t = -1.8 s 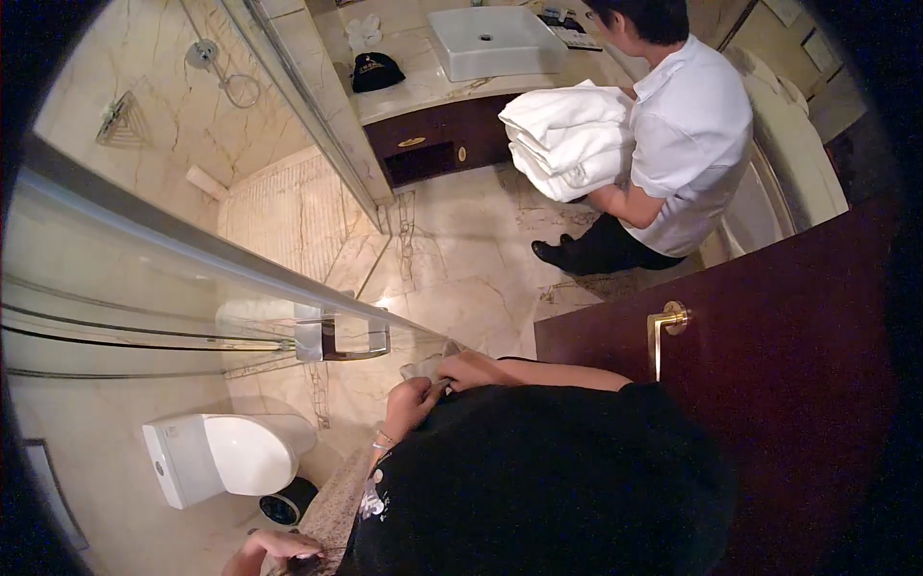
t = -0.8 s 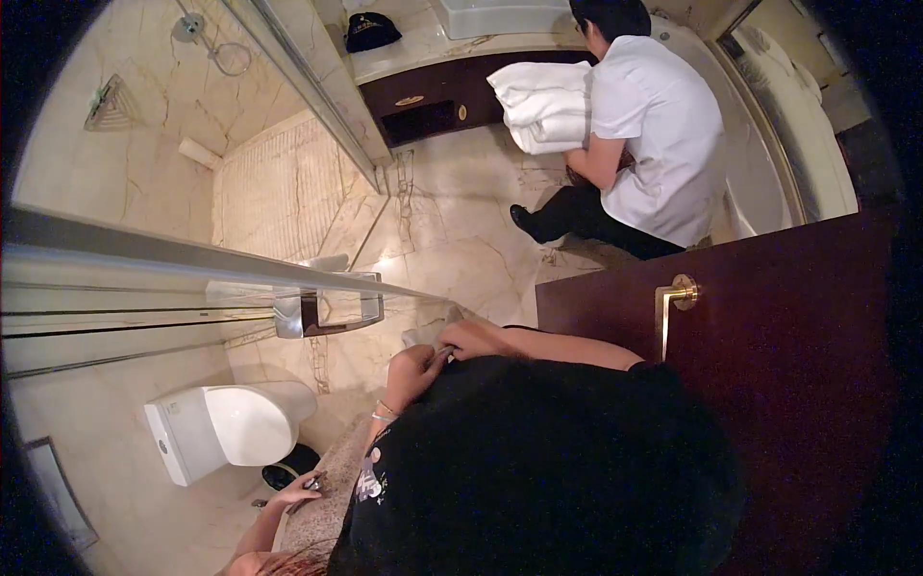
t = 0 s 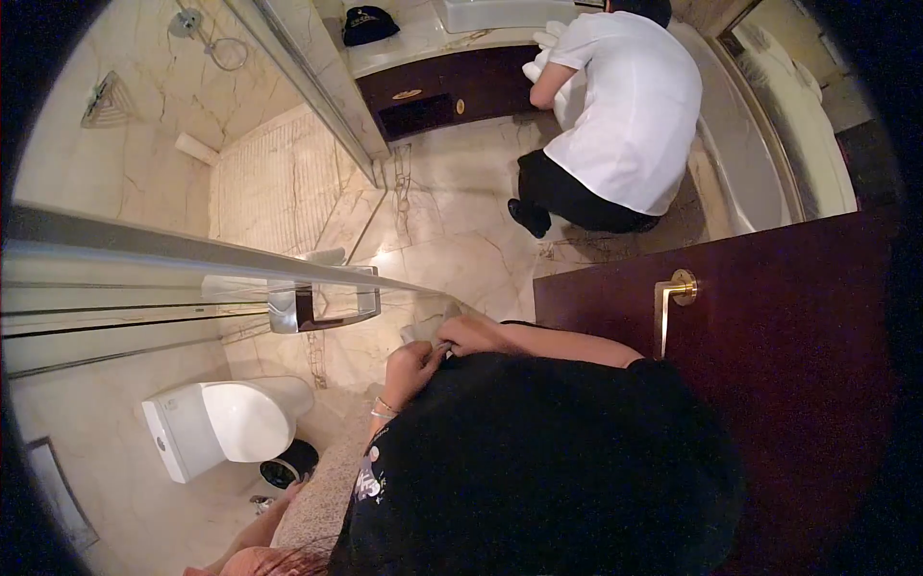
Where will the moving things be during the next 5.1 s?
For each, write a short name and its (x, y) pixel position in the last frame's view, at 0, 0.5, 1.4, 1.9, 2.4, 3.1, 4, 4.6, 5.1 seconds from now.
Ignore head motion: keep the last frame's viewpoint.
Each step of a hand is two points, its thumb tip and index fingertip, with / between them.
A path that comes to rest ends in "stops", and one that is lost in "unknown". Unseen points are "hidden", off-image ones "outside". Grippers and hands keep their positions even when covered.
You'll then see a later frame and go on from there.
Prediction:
light grey cleaning cloth: (433, 330) (432, 327) (431, 331) (429, 331) (428, 330) (428, 331) (351, 366) (311, 370) (277, 332)
left hand: (443, 350)/(424, 361) (444, 349)/(426, 360) (442, 354)/(423, 364) (441, 353)/(423, 364) (440, 351)/(424, 361) (442, 351)/(424, 362) (353, 372)/(340, 384) (312, 393)/(309, 392) (271, 362)/(267, 359)
right hand: (454, 348)/(448, 342) (456, 348)/(449, 342) (455, 351)/(449, 347) (451, 350)/(444, 346) (452, 350)/(443, 344) (451, 349)/(445, 344) (388, 346)/(381, 340) (319, 338)/(317, 335) (289, 304)/(288, 296)

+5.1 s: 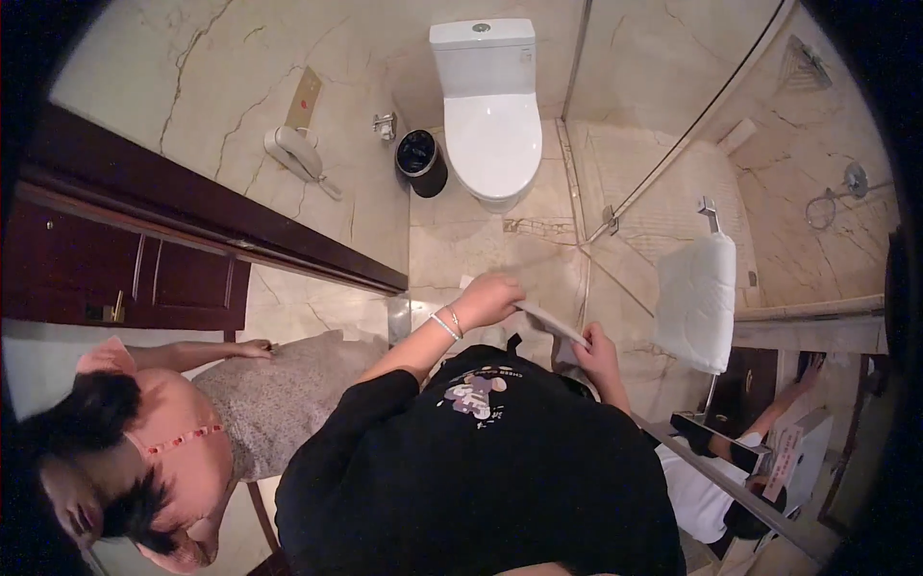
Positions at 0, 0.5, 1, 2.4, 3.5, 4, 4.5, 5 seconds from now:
light grey cleaning cloth: (545, 320) (565, 298) (627, 319) (622, 439) (613, 430) (617, 430) stops
left hand: (508, 308)/(513, 301) (535, 240)/(543, 236) (580, 271)/(585, 254) (607, 413)/(606, 400) (597, 409)/(595, 397) (599, 409)/(595, 396) (602, 407)/(599, 395) (605, 399)/(602, 388)
right hand: (574, 341)/(585, 338) (616, 329)/(614, 326) (655, 381)/(658, 376) (614, 461)/(609, 464) (606, 454)/(603, 456) (607, 452)/(605, 453) (609, 449)/(607, 451) (617, 449)/(615, 450)

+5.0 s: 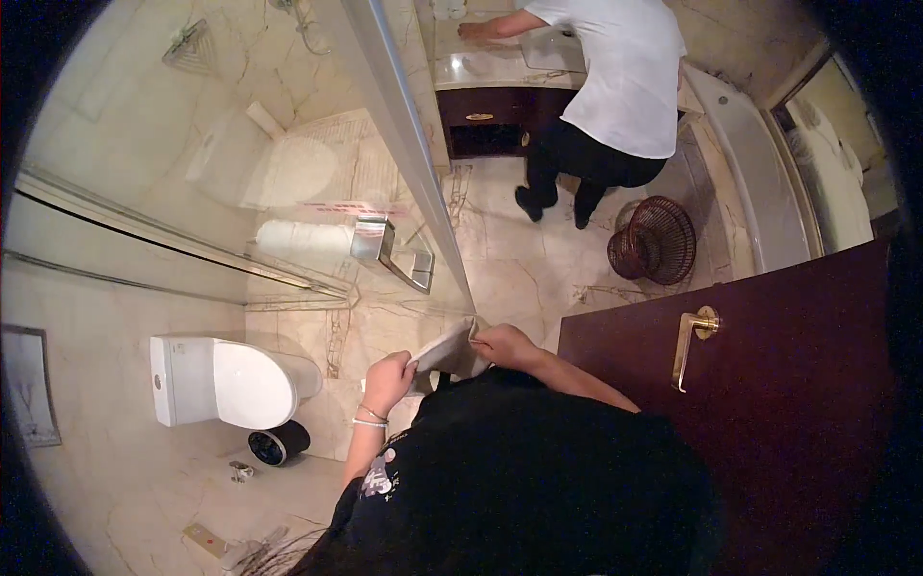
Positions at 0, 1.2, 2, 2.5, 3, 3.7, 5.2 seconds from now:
light grey cleaning cloth: (446, 348) (425, 359) (436, 356) (443, 353) (432, 343) (398, 331) (163, 534)
left hand: (415, 365)/(405, 367) (421, 373)/(411, 373) (425, 376)/(415, 375) (419, 377)/(410, 377) (424, 371)/(412, 374) (375, 361)/(369, 367) (174, 574)/outside
right hand: (474, 347)/(481, 345) outside (539, 541)/outside (498, 474)/(480, 491) (454, 366)/(448, 351) (402, 301)/(402, 297) (130, 491)/(124, 491)

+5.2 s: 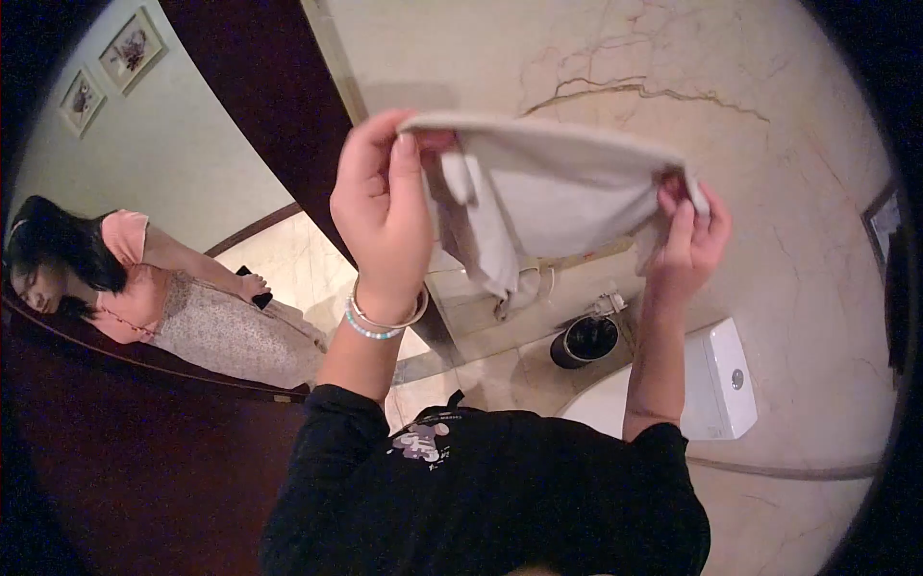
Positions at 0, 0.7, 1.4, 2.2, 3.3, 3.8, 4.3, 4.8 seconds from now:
light grey cleaning cloth: (548, 187) (511, 177) (518, 209) (535, 89) (488, 72) outside outside outside
left hand: (434, 134)/(431, 114) (497, 205)/(480, 161) (493, 249)/(477, 210) (528, 88)/outside (466, 82)/(435, 28) (474, 10)/outside (422, 29)/outside outside
right hand: (684, 200)/(700, 182) (539, 197)/(565, 151) (536, 210)/(552, 167) (563, 65)/(622, 9) (533, 90)/(580, 43) outside outside unknown

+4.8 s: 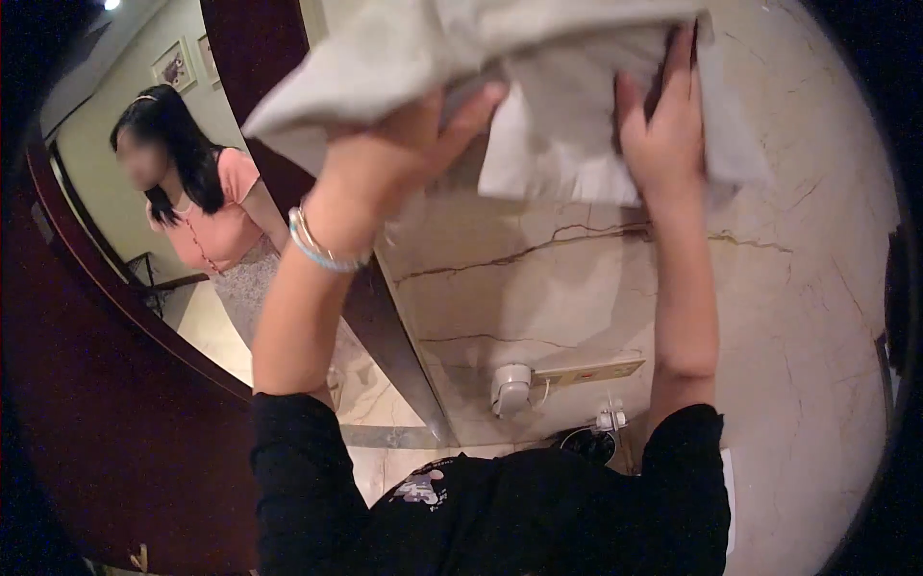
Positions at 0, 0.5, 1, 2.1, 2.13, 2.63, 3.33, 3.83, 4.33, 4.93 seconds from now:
light grey cleaning cloth: (534, 79) (536, 85) (558, 48) (520, 256) (521, 255) (530, 240) (516, 238) (509, 307) (514, 274) (505, 311)
left hand: (495, 101)/(459, 35) (481, 87)/(450, 28) (493, 54)/(439, 23) (468, 216)/(465, 175) (469, 216)/(467, 173) (472, 225)/(469, 173) (489, 255)/(464, 189) (479, 314)/(463, 275) (495, 281)/(464, 227) (469, 317)/(468, 292)
right hand: (624, 75)/(685, 20) (623, 110)/(675, 54) (638, 21)/outside (618, 261)/(621, 250) (618, 261)/(621, 249) (604, 224)/(634, 183) (572, 230)/(618, 175) (541, 313)/(587, 277) (555, 262)/(600, 209) (557, 311)/(578, 282)

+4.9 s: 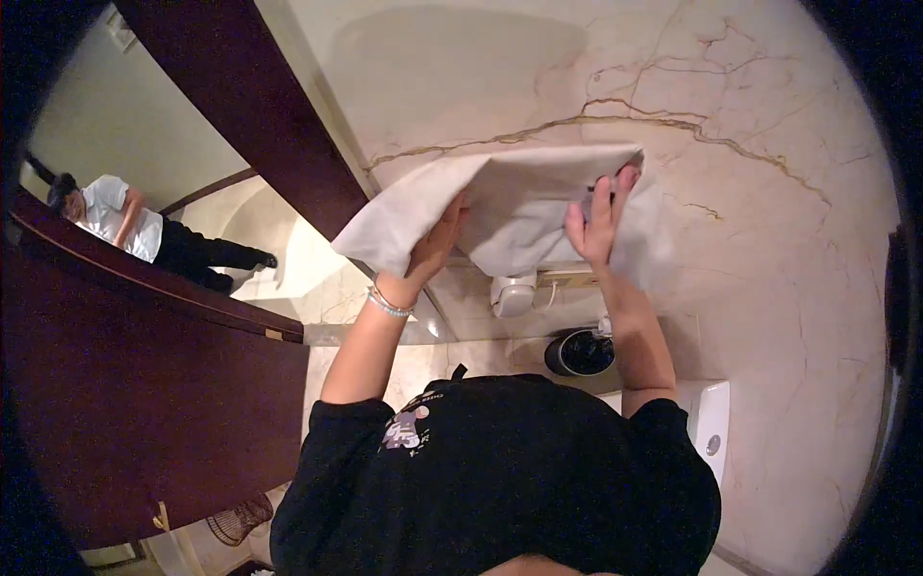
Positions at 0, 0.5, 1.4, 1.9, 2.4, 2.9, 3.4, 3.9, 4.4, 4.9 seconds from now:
light grey cleaning cloth: (508, 204) (530, 143) (504, 202) (502, 204) (511, 230) (494, 239) (517, 200) (514, 240) (541, 246) (538, 287)
left hand: (461, 212)/(460, 182) (486, 173)/(441, 93) (481, 224)/(454, 210) (491, 211)/(467, 182) (471, 250)/(464, 222) (457, 245)/(459, 226) (485, 221)/(456, 172) (474, 270)/(460, 247) (473, 271)/(459, 237) (508, 326)/(514, 279)
right hand: (573, 205)/(605, 174) (601, 135)/(674, 80) (570, 197)/(622, 157) (588, 194)/(638, 178) (617, 232)/(634, 211) (545, 248)/(585, 206) (571, 202)/(629, 156) (550, 254)/(568, 226) (557, 265)/(606, 233) (621, 287)/(628, 271)

